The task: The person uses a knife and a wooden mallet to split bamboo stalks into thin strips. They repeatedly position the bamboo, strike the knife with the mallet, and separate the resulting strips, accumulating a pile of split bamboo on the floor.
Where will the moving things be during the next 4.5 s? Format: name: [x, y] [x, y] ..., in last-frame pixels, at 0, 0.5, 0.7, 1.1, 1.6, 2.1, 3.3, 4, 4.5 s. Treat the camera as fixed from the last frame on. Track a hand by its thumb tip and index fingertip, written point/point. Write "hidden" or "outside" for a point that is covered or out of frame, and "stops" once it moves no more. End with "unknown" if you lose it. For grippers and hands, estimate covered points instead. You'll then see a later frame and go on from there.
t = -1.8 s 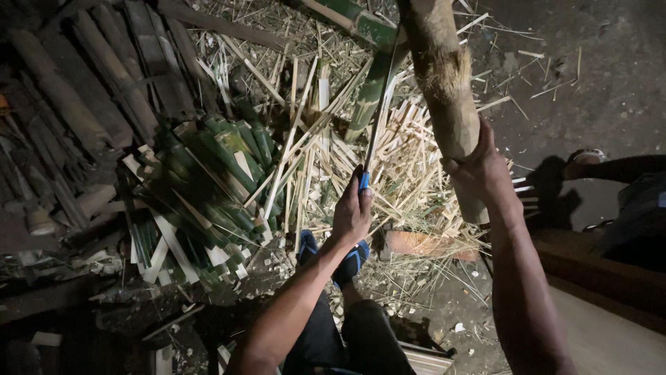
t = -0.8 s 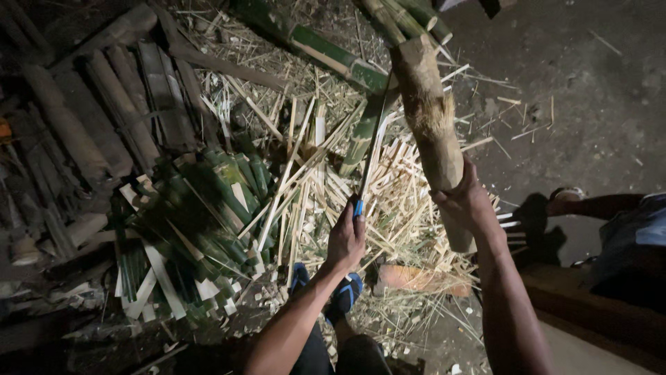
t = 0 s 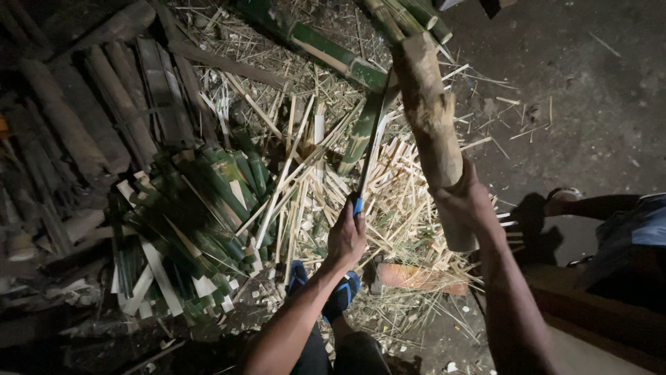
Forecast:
blue-handled knife: [369, 156] [353, 196] [339, 217] [333, 230] [347, 217] [334, 222] [349, 231] [362, 285] [362, 285]
wooden log mallet: [433, 133] [373, 152] [388, 163] [364, 178] [423, 174] [448, 197] [374, 259] stops
green half bamboo stalk: [365, 125] [365, 125] [365, 125] [365, 125] [365, 125] [365, 125] [365, 125] [459, 218] [460, 241]
split bamboo strip: hidden hidden hidden hidden hidden hidden hidden [369, 184] [351, 134]
left hand: [359, 212]/[349, 197] [358, 227]/[352, 215] [341, 237]/[337, 221] [333, 236]/[329, 224] [335, 229]/[333, 220] [328, 228]/[327, 221] [338, 233]/[335, 215] [367, 184]/[364, 170] [356, 159]/[352, 152]
right hand: [436, 191]/[459, 152] [408, 197]/[421, 152] [406, 214]/[429, 173] [393, 207]/[401, 184] [388, 216]/[413, 197] [412, 207]/[443, 185] [406, 213]/[450, 186] [424, 202]/[445, 187] [443, 213]/[461, 212]

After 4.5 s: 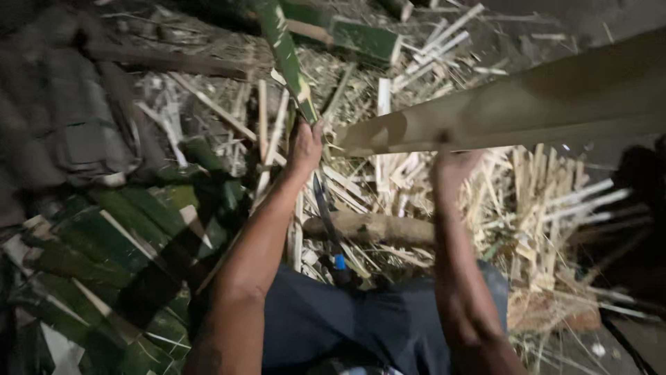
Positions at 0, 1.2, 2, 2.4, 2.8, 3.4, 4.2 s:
blue-handled knife: [328, 227] [328, 227] [328, 227] [296, 191] [350, 195] [342, 100] [337, 108]
wooden log mallet: [379, 229] [379, 229] [379, 229] [379, 229] [379, 229] [379, 229] outside
green half bamboo stalk: [479, 117] [449, 98] [372, 98] [381, 63] [408, 40] [392, 35] [379, 66]
split bamboo strip: [288, 65] [301, 47] [280, 165] stops
left hand: [321, 120]/[315, 116] [312, 81]/[295, 63] [319, 236]/[311, 236] [333, 259]/[327, 265] [341, 210]/[342, 223] [380, 116]/[363, 120] [355, 144]/[355, 139]
right hand: [447, 130]/[471, 119] [431, 121]/[460, 110] [399, 125]/[432, 113] [378, 126]/[422, 97] [369, 121]/[417, 93] [388, 201]/[391, 175] [546, 203]/[626, 94]

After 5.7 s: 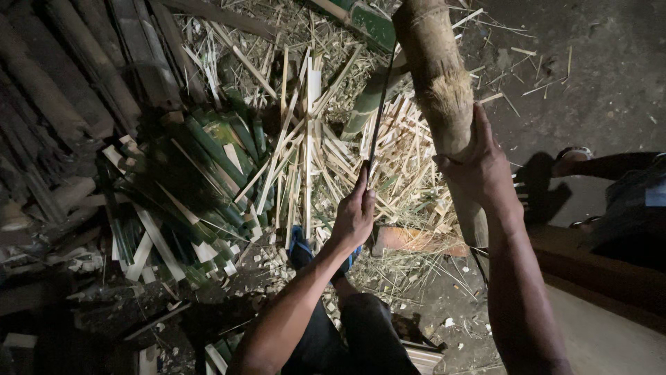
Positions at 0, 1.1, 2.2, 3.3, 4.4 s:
blue-handled knife: [377, 130] [361, 172] [357, 202] stops
wooden log mallet: [445, 104] [381, 134] [383, 169] [382, 176] [394, 196]
left hand: [370, 190]/[363, 163] [359, 195]/[353, 173] [352, 194]/[351, 188] [351, 195]/[352, 181] [347, 198]/[348, 185]
right hand: [442, 162]/[483, 105] [407, 172]/[414, 125] [404, 180]/[400, 156] [392, 208]/[406, 183] [404, 229]/[419, 205]

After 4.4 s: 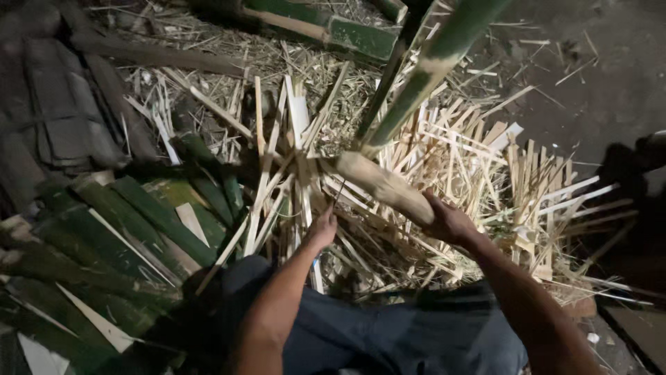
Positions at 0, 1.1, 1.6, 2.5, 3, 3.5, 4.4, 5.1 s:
blue-handled knife: [338, 196] [352, 241] [352, 241] [373, 235] [392, 56] [413, 57] [382, 93] [388, 127]
wooden log mallet: [390, 192] [389, 221] [389, 221] [389, 221] [389, 221] [390, 228] [474, 110] [466, 99]
green half bamboo stalk: [429, 71] [483, 108] [457, 97] [421, 81] [414, 66] [420, 68] [391, 69] [391, 69]
split bamboo strip: [393, 73] [195, 77] [274, 96] [309, 149] stops
left hand: [336, 218]/[333, 202] [187, 48]/[136, 45] [282, 132]/[273, 124] [344, 256]/[344, 239] [389, 90]/[367, 60] [391, 94]/[374, 82] [368, 199]/[356, 165] [382, 219]/[371, 185]
right hand: [418, 228]/[425, 191] [416, 132]/[451, 110] [397, 124]/[457, 100] [390, 106]/[436, 62] [389, 131]/[431, 69] [415, 246]/[421, 228] [477, 181]/[514, 125] [469, 164]/[500, 112]

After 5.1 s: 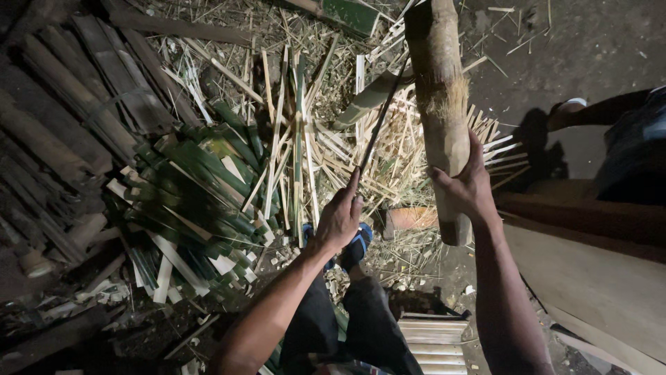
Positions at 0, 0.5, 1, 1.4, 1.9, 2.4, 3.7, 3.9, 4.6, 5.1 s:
blue-handled knife: [371, 141] [373, 139] [375, 142] [363, 173] [361, 174] [350, 175] [346, 187] [347, 182] [340, 201] [357, 219]
wooden log mallet: [442, 115] [444, 115] [546, 100] [398, 136] [403, 148] [452, 152] [364, 181] [377, 168] [385, 273] [385, 273]
green half bamboo stalk: [375, 94] [375, 94] [375, 94] [375, 94] [375, 94] [375, 94] [375, 94] [375, 94] [453, 141] [463, 170]
left hand: [360, 198]/[354, 168] [358, 197]/[354, 170] [361, 200]/[359, 169] [354, 204]/[352, 180] [347, 178]/[346, 156] [349, 172]/[350, 151] [342, 189]/[341, 173] [342, 187]/[342, 170] [335, 199]/[337, 186] [319, 122]/[314, 124]
right hand: [431, 172]/[468, 127] [432, 173]/[470, 126] [468, 158]/[510, 117] [401, 185]/[430, 139] [418, 169]/[433, 135] [406, 152]/[427, 116] [376, 197]/[387, 170] [384, 198]/[403, 166] [421, 143]/[461, 120] [408, 156]/[411, 151]

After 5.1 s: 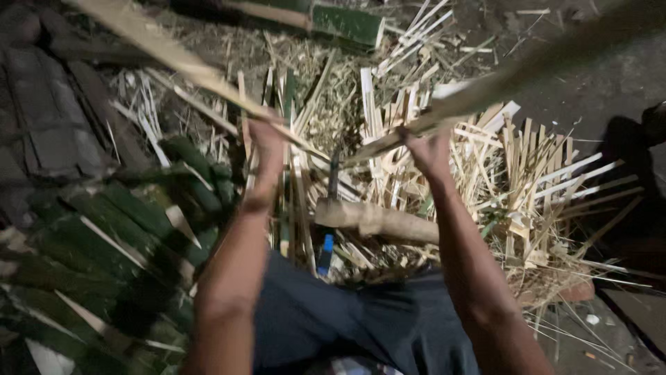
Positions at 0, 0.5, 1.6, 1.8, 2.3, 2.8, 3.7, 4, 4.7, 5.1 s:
blue-handled knife: [331, 208] [331, 208] [332, 99] [366, 61] [363, 20] outside [455, 38] [454, 16] outside [396, 96]
wooden log mallet: [381, 222] [381, 222] [381, 222] [381, 222] [449, 230] hidden hidden hidden hidden hidden
green half bamboo stalk: [473, 99] [464, 108] [411, 75] [424, 58] [416, 14] outside hidden hidden hidden hidden
split bamboo strip: [208, 78] [239, 76] [277, 94] stops
left hand: [274, 103]/[270, 110] [250, 109]/[225, 93] [354, 143]/[353, 145] [401, 88]/[384, 82] [378, 80]/[365, 69] [361, 91]/[342, 81] [447, 205]/[418, 152] [435, 191]/[410, 135] [431, 186]/[410, 131] [379, 188]/[366, 154]
right hand: [396, 127]/[401, 126] [411, 128]/[444, 106] [379, 120]/[413, 88] [397, 173]/[402, 144] [453, 251]/[456, 235] [644, 58]/outside [556, 55]/outside [563, 43]/outside outside [512, 122]/[546, 42]

